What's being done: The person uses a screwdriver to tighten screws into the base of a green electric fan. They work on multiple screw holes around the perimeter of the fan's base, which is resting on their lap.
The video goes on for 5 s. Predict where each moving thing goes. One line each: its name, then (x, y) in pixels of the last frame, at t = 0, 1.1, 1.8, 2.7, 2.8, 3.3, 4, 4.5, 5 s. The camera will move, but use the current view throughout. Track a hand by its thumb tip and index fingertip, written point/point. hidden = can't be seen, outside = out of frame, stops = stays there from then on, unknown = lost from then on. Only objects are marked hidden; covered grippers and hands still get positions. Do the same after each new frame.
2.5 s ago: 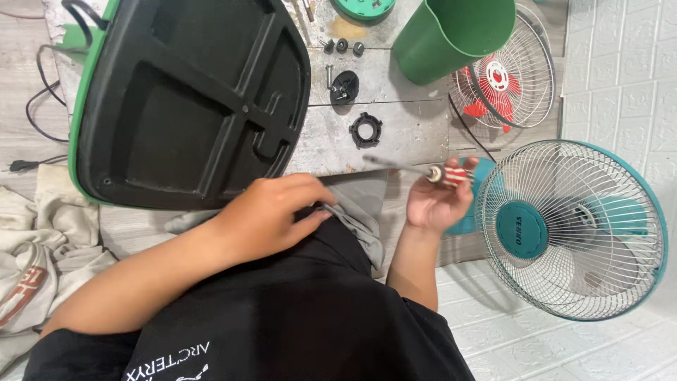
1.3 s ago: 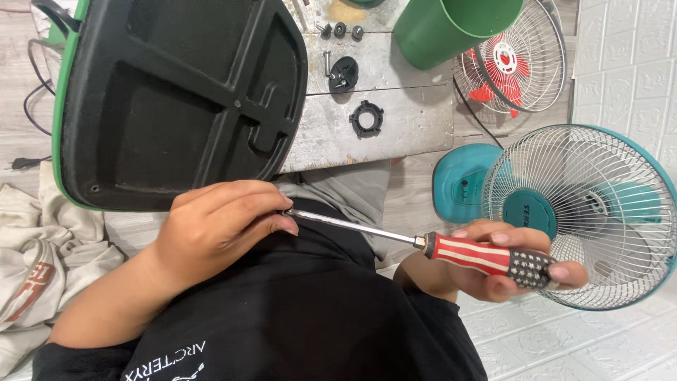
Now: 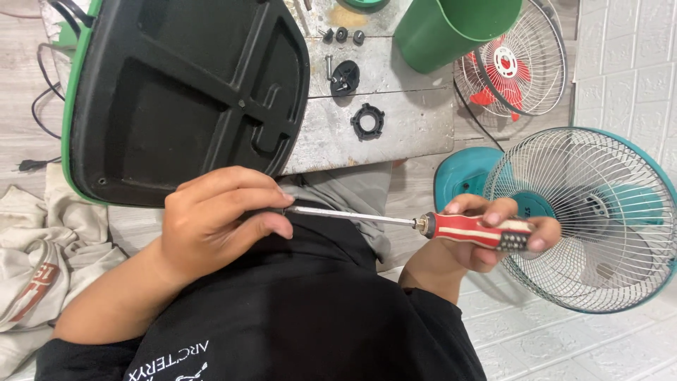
screwdriver with American flag handle: (423, 224) (384, 193) (372, 194) (319, 183) (319, 183) (317, 183) stops
small black rubber foot with screw: (281, 211) (266, 222) (259, 209) (174, 174) stops
left hand: (295, 227)/(287, 204) (274, 260)/(280, 204) (164, 230)/(110, 242) (139, 187)/(90, 172) (132, 191)/(90, 170) (128, 197)/(90, 169) (156, 196)/(91, 170) (157, 196)/(94, 173) (156, 193)/(97, 171)
right hand: (487, 254)/(528, 246) (435, 196)/(448, 182) (432, 197)/(448, 184) (392, 200)/(420, 188) (391, 203)/(419, 189) (389, 203)/(422, 194) (389, 208)/(423, 199) stops

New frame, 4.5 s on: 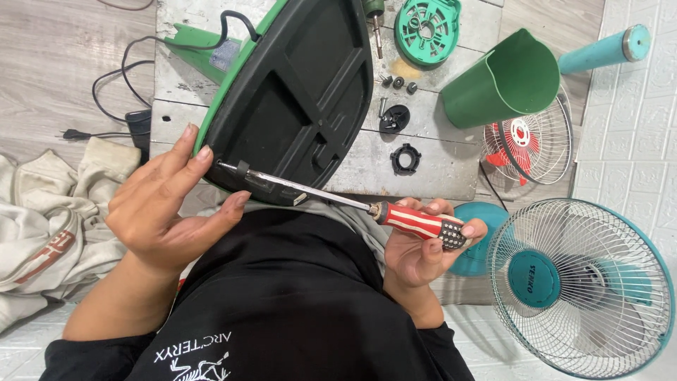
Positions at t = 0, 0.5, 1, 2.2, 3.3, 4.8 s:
screwdriver with American flag handle: (365, 207) (364, 208) (365, 211) (374, 248) (374, 253) (367, 251)
left hand: (246, 185)/(207, 154) (246, 183)/(209, 154) (250, 182)/(208, 155) (243, 169)/(225, 162) (235, 167)/(233, 151) (233, 159)/(229, 144)
right hand: (434, 237)/(461, 233) (433, 240)/(460, 237) (436, 246)/(463, 239) (443, 324)/(496, 326) (456, 357)/(513, 354) (430, 366)/(476, 334)

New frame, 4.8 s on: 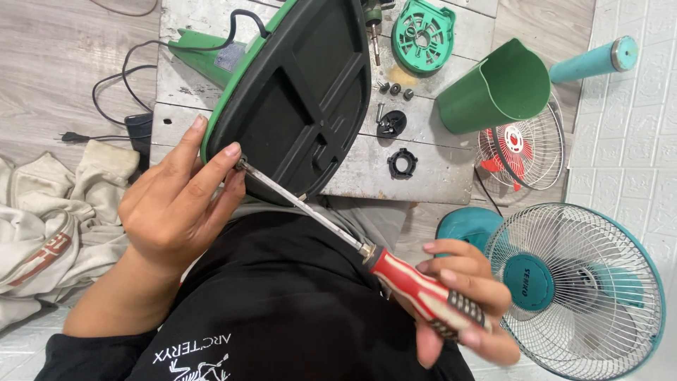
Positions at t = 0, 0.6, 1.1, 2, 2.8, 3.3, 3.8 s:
left hand: (237, 162)/(234, 147) (235, 165)/(229, 147) (234, 165)/(228, 146) (232, 161)/(225, 144) (222, 161)/(220, 144) (228, 161)/(223, 144) (228, 162)/(220, 144)
right hand: (428, 364)/(472, 331) (440, 340)/(487, 345) (430, 366)/(477, 338) (448, 348)/(501, 327) (435, 326)/(509, 353) outside/(486, 343) (446, 327)/(509, 349)

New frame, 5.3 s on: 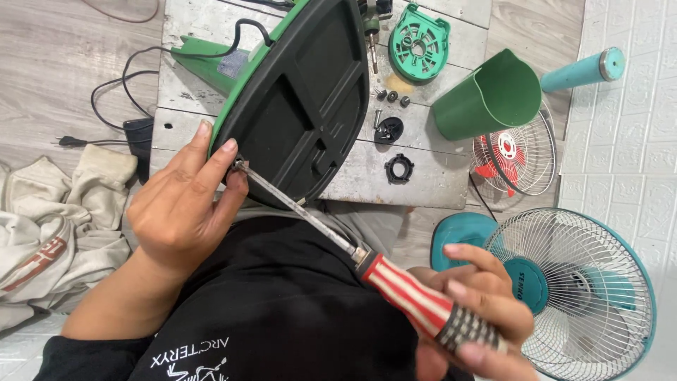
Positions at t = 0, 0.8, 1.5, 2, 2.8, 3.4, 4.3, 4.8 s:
right hand: (428, 379)/(473, 340) (419, 371)/(476, 344) (443, 333)/(499, 339) (441, 363)/(490, 370) (424, 345)/(497, 335) (406, 341)/(467, 312) (402, 332)/(462, 334) (423, 311)/(419, 292)

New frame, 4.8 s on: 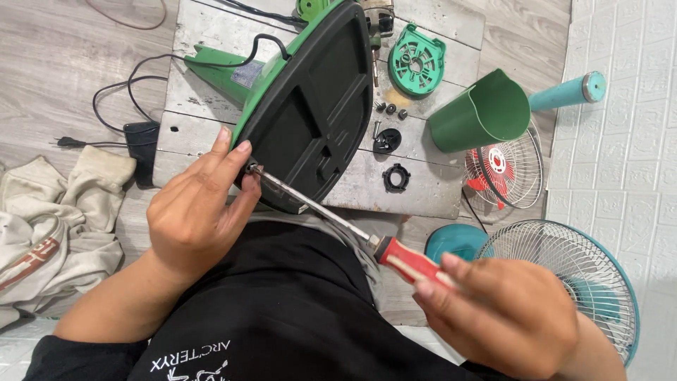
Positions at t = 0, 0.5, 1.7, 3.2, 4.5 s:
screwdriver with American flag handle: (377, 244) (373, 250) (368, 257) (371, 257) (381, 243)
left hand: (243, 165)/(244, 145) (242, 161)/(244, 145) (244, 165)/(245, 146) (251, 162)/(252, 151) (244, 167)/(260, 142)
right hand: (428, 304)/(425, 285) (410, 332)/(442, 341) (419, 363)/(467, 317) (427, 348)/(457, 329) (451, 359)/(487, 282)

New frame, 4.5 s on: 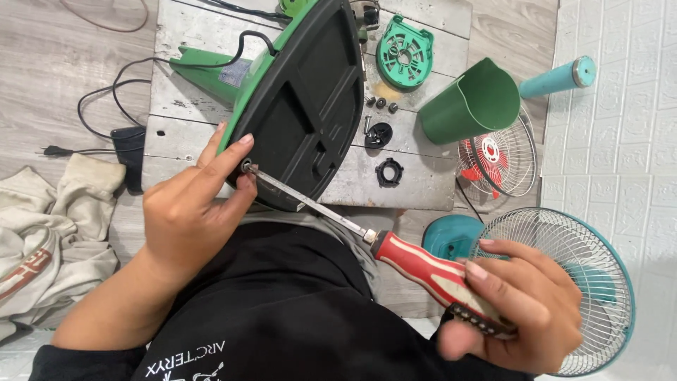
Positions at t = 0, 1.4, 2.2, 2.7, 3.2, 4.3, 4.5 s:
screwdriver with American flag handle: (372, 238) (385, 230) (382, 226) (378, 220) (388, 228) (388, 251) (386, 255)
green fan base with black underside: (297, 106) (300, 115) (300, 115) (285, 116) (297, 116) (305, 109) (307, 109)
small black rubber foot with screw: (248, 166) (244, 171) (244, 171) (244, 171) (253, 157) (265, 165) (267, 161)
left hand: (232, 168)/(246, 141) (258, 190)/(231, 137) (147, 169)/(131, 153) (233, 203)/(239, 140) (270, 166)/(269, 135) (273, 172)/(279, 133) (271, 172)/(280, 128)
right hand: (446, 351)/(479, 273) (431, 274)/(444, 235) (435, 262)/(442, 231) (428, 253)/(447, 223) (429, 293)/(461, 271) (439, 336)/(478, 312) (453, 353)/(490, 316)

